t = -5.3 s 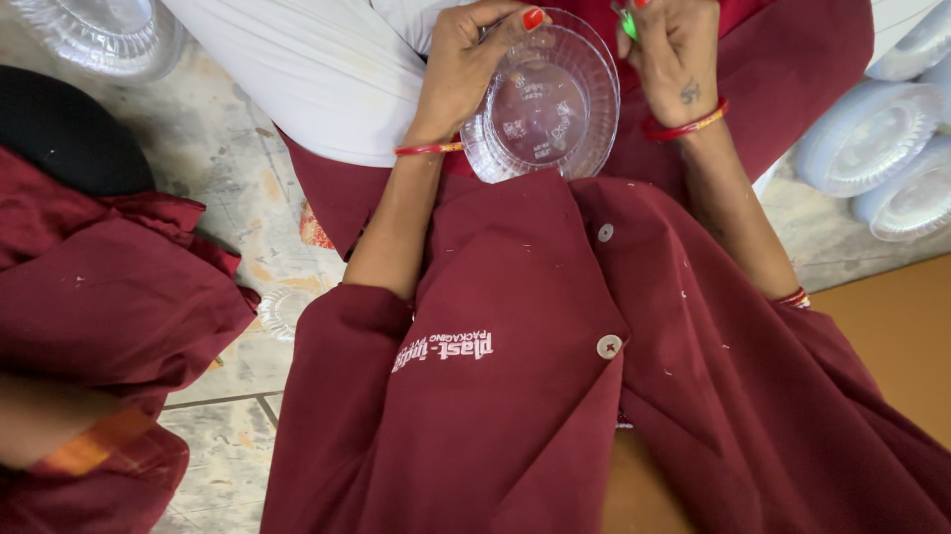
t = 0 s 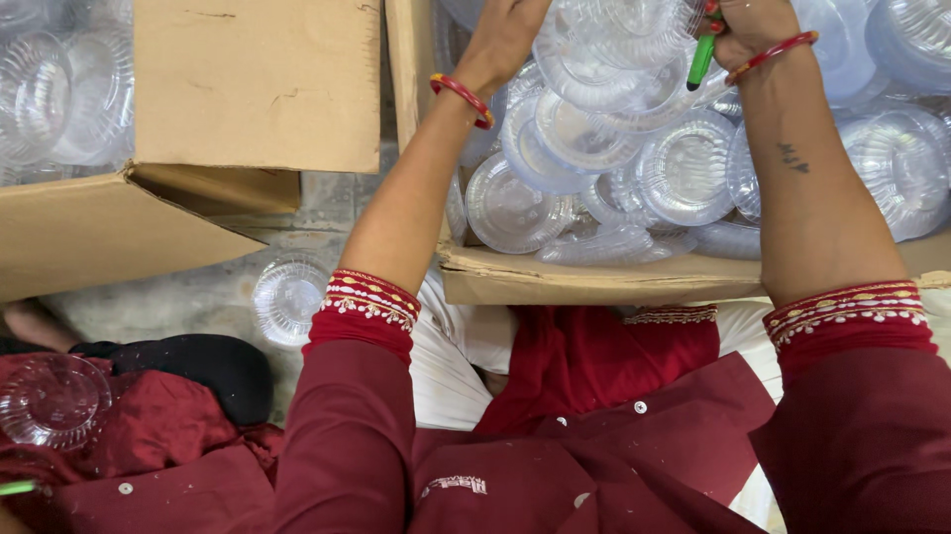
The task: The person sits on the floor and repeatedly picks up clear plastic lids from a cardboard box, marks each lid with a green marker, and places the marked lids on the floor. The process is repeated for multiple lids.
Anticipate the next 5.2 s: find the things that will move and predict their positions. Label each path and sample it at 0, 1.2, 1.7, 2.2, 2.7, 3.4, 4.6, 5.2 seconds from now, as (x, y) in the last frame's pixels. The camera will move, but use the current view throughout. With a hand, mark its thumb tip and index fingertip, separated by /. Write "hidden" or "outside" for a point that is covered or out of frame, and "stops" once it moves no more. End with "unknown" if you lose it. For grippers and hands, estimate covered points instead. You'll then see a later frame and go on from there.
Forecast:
green cutter knife: hidden hidden hidden hidden (712, 379) (607, 436) stops
stack of clear plastic lids: (612, 44) hidden (497, 85) (537, 372) (542, 403) stops
stack of clear plastic lids: hidden hidden hidden hidden (617, 349) (640, 371) (642, 391) (645, 389)

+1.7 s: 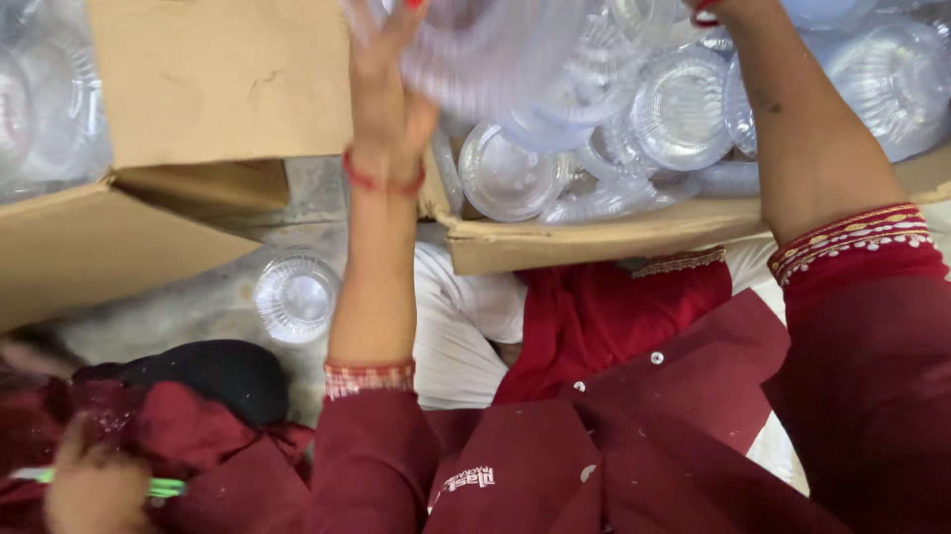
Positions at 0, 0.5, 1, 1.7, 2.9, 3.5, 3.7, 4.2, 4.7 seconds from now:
green cutter knife: hidden hidden (726, 321) (626, 392) (625, 392) (625, 391) (625, 389) (622, 386) (687, 315)
stack of clear plastic lids: (475, 42) (548, 341) (559, 368) stops
stack of clear plastic lids: hidden hidden (629, 301) (652, 323) (658, 341) (660, 339) (656, 337) (657, 343) (633, 346)
left hand: (407, 21)/outside (543, 330)/(535, 291) (548, 305)/(542, 257) (653, 363)/(666, 302) (645, 366)/(636, 334) (647, 359)/(653, 318) (647, 362)/(653, 318) (643, 356)/(645, 321) (590, 364)/(593, 329)

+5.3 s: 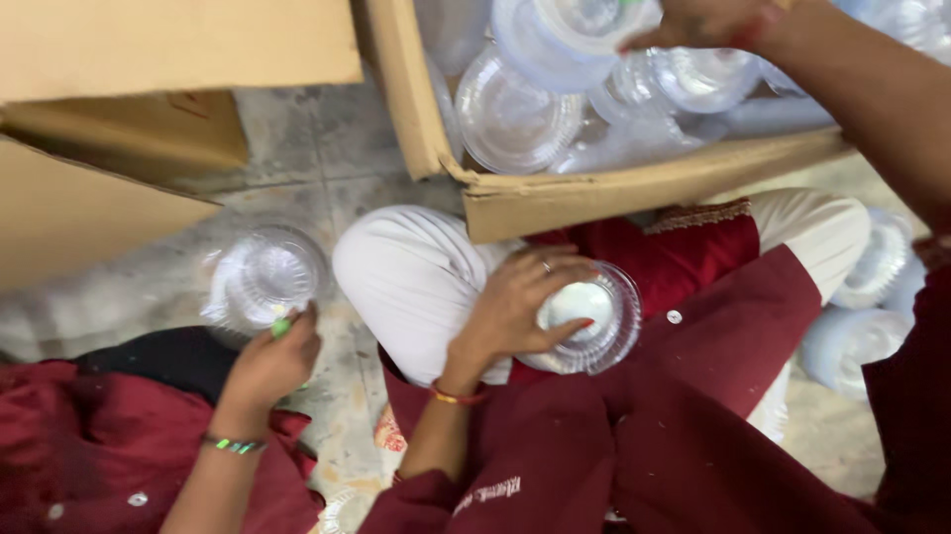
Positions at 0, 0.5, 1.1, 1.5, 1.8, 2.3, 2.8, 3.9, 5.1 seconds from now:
green cutter knife: hidden hidden (730, 375) (699, 296) (656, 278) (619, 369) (621, 368) (634, 370) (633, 363)
stack of clear plastic lids: (572, 27) (603, 114) (650, 247) (639, 271) (654, 312) (686, 308) (664, 309) (656, 307) (651, 303)
left hand: (583, 321)/(588, 271) (584, 296)/(586, 270) (592, 275)/(594, 240) (581, 292)/(590, 252) (672, 416)/(675, 307) (674, 365)/(696, 334) (669, 360)/(677, 336) (663, 354)/(660, 327) (657, 354)/(664, 328)

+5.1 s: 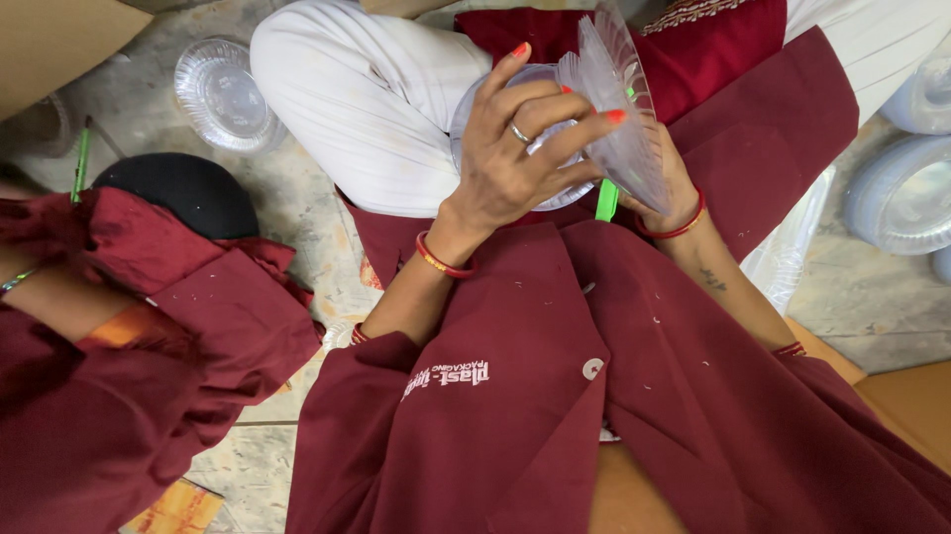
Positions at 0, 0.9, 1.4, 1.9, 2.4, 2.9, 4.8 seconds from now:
green cutter knife: (608, 197) (606, 199) (602, 201) (602, 203) (604, 204) (645, 91) hidden
stack of clear plastic lids: (620, 111) (615, 116) (614, 110) (615, 109) (604, 113) (601, 113) (597, 128)
left hand: (611, 167)/(608, 123) (613, 169)/(592, 136) (608, 167)/(595, 125) (610, 158)/(610, 94) (598, 152)/(582, 101) (592, 146)/(583, 91) (570, 113)/(576, 66)
right hand: (610, 164)/(599, 138) (621, 104)/(585, 93) (620, 133)/(595, 125) (598, 175)/(593, 142) (612, 120)/(596, 122) (636, 88)/(603, 81) unknown

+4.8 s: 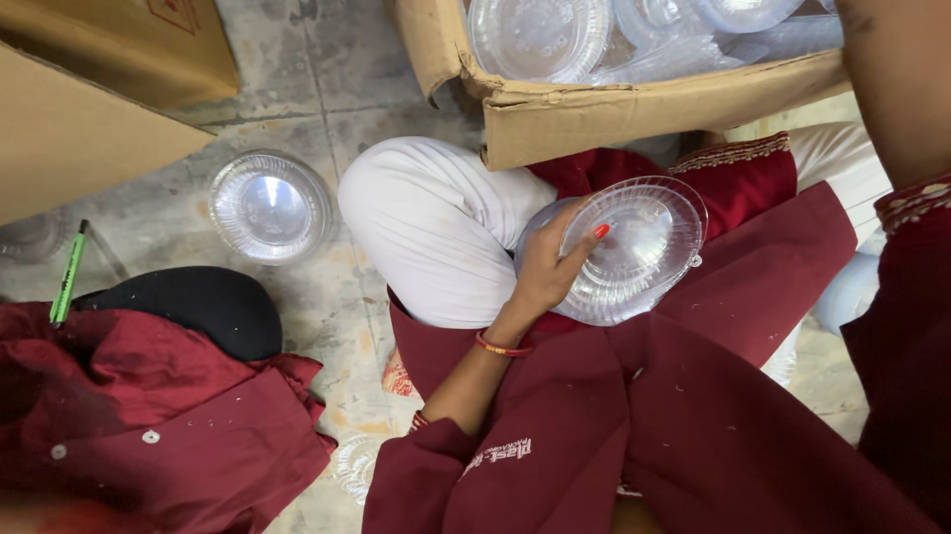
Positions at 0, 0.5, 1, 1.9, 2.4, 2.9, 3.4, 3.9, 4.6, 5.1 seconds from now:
green cutter knife: hidden hidden hidden (796, 262) (877, 278) (782, 192) (638, 250) (916, 309) (934, 316) (888, 298)
stack of clear plastic lids: (572, 260) (572, 260) (572, 260) (572, 260) (572, 260) (572, 260) (573, 261) (787, 299) (819, 288) (811, 267)
stack of clear plastic lids: (624, 249) (616, 262) (631, 281) (631, 281) hidden hidden hidden hidden hidden hidden
clear plastic lid: hidden hidden hidden (709, 201) (635, 259) (609, 266) hidden hidden hidden hidden
left hand: (594, 233)/(596, 196) (591, 247)/(589, 211) (573, 240)/(581, 223) (538, 254)/(551, 223) (571, 258)/(573, 202) (556, 278)/(536, 230) (565, 285)/(511, 232) (709, 318)/(742, 262) (783, 296)/(828, 235) (807, 292)/(841, 227)

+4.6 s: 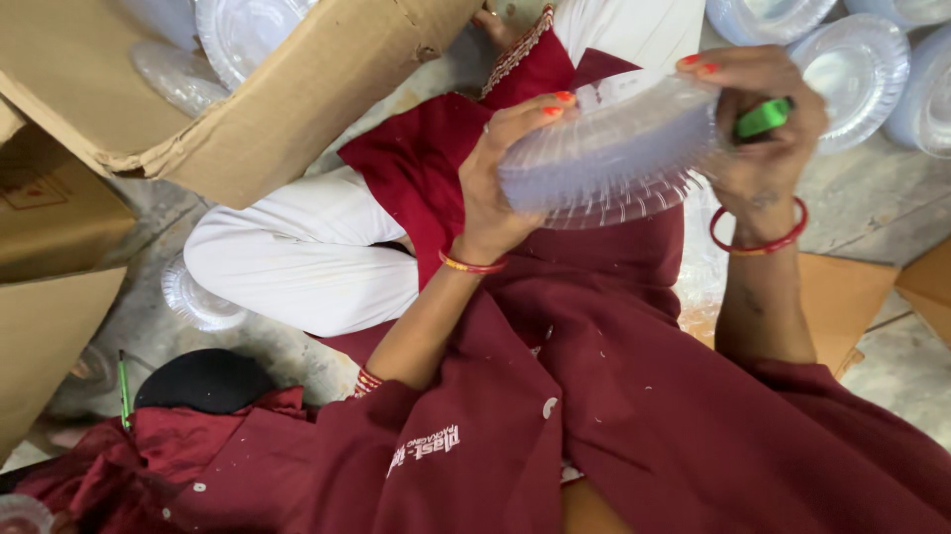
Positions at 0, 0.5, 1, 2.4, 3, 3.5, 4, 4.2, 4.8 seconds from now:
green cutter knife: (762, 119) (732, 115) (701, 183) (717, 162) (764, 111) (554, 186) (515, 158) (491, 165) (506, 206)
stack of clear plastic lids: (612, 153) (613, 131) (638, 124) (596, 86) (623, 171) (472, 233) (409, 251) (386, 260) (386, 260)
clear plastic lid: hidden hidden hidden hidden hidden hidden (427, 240) (423, 245) (458, 249)
left hand: (574, 181)/(551, 108) (604, 163)/(568, 90) (588, 143)/(598, 88) (569, 73)/outside (572, 143)/(546, 89) (455, 196)/(432, 185) (399, 215)/(372, 200) (398, 227)/(374, 215) (401, 216)/(414, 209)
right hand: (684, 110)/(704, 69) (665, 134)/(693, 65) (652, 157)/(676, 123) (675, 161)/(696, 136) (699, 125)/(731, 100) (531, 201)/(532, 170) (508, 174)/(502, 130) (489, 176)/(470, 143) (496, 167)/(464, 203)

